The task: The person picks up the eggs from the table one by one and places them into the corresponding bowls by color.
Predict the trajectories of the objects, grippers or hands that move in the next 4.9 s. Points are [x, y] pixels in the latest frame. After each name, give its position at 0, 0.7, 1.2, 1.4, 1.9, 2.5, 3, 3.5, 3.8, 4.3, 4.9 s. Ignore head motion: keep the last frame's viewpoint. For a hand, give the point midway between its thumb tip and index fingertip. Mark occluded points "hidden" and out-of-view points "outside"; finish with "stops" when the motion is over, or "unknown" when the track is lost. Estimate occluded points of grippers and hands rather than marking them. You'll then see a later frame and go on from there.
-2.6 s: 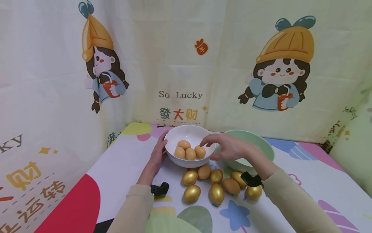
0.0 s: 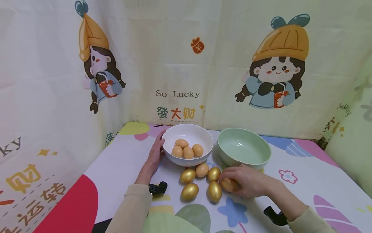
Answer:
brown egg: [228, 184] [228, 183] [224, 172] [220, 168] [212, 157] [204, 148] [198, 144] [194, 144] [192, 144] [190, 145] [188, 149]
right hand: [225, 190] [227, 187] [222, 177] [219, 171] [210, 160] [202, 149] [196, 146] [193, 146] [190, 146] [188, 147] [187, 153]

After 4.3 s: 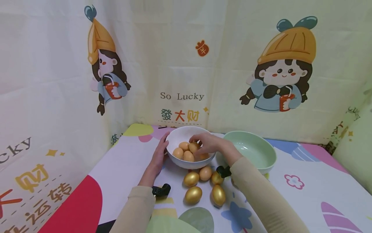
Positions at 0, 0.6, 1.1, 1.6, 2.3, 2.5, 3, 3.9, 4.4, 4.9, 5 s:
right hand: [192, 150] [190, 156] [191, 155] [195, 147] [202, 152] [204, 155] [208, 165] [208, 178] stops

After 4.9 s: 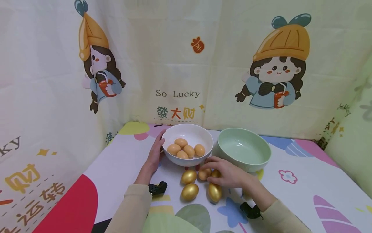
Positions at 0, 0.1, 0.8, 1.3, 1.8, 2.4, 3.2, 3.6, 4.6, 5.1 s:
brown egg: [204, 173] [204, 174] [205, 175] [205, 175] [207, 169] [205, 151] [190, 144] [183, 145] [178, 147] [174, 149]
right hand: [204, 177] [203, 177] [202, 177] [202, 177] [204, 171] [204, 153] [188, 144] [180, 146] [176, 149] [172, 150]

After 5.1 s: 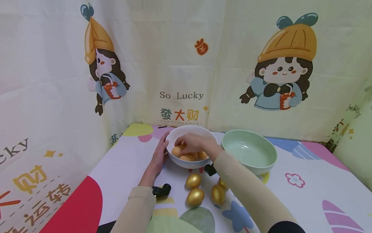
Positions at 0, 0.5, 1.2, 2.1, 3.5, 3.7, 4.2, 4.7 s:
left hand: [168, 136] [168, 136] [168, 136] [167, 136] [154, 130] [153, 129] [152, 132] [158, 140]
right hand: [176, 152] [175, 153] [178, 148] [196, 146] [250, 150] [255, 147] [266, 139] [276, 137]

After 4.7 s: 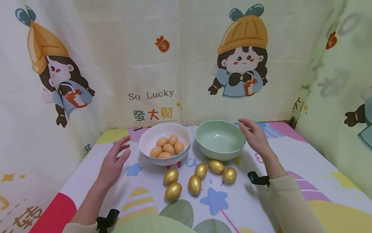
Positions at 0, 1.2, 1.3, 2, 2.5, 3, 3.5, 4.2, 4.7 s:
golden egg: [173, 192] [173, 192] [173, 192] [173, 192] [173, 192] [175, 194] [176, 186] [190, 154] [200, 141]
left hand: [128, 143] [160, 174] [163, 177] [173, 192] [175, 196] [177, 200] [178, 190] [192, 157] [203, 144]
right hand: [241, 123] [243, 129] stops

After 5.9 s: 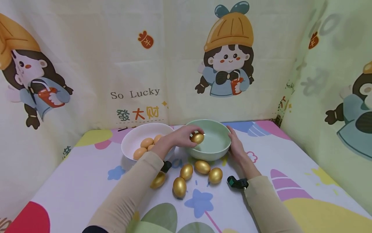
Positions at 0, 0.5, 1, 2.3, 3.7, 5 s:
golden egg: [197, 138] [198, 138] [200, 141] [201, 145] stops
left hand: [200, 140] [199, 140] [200, 143] [196, 141] [186, 191] [184, 195]

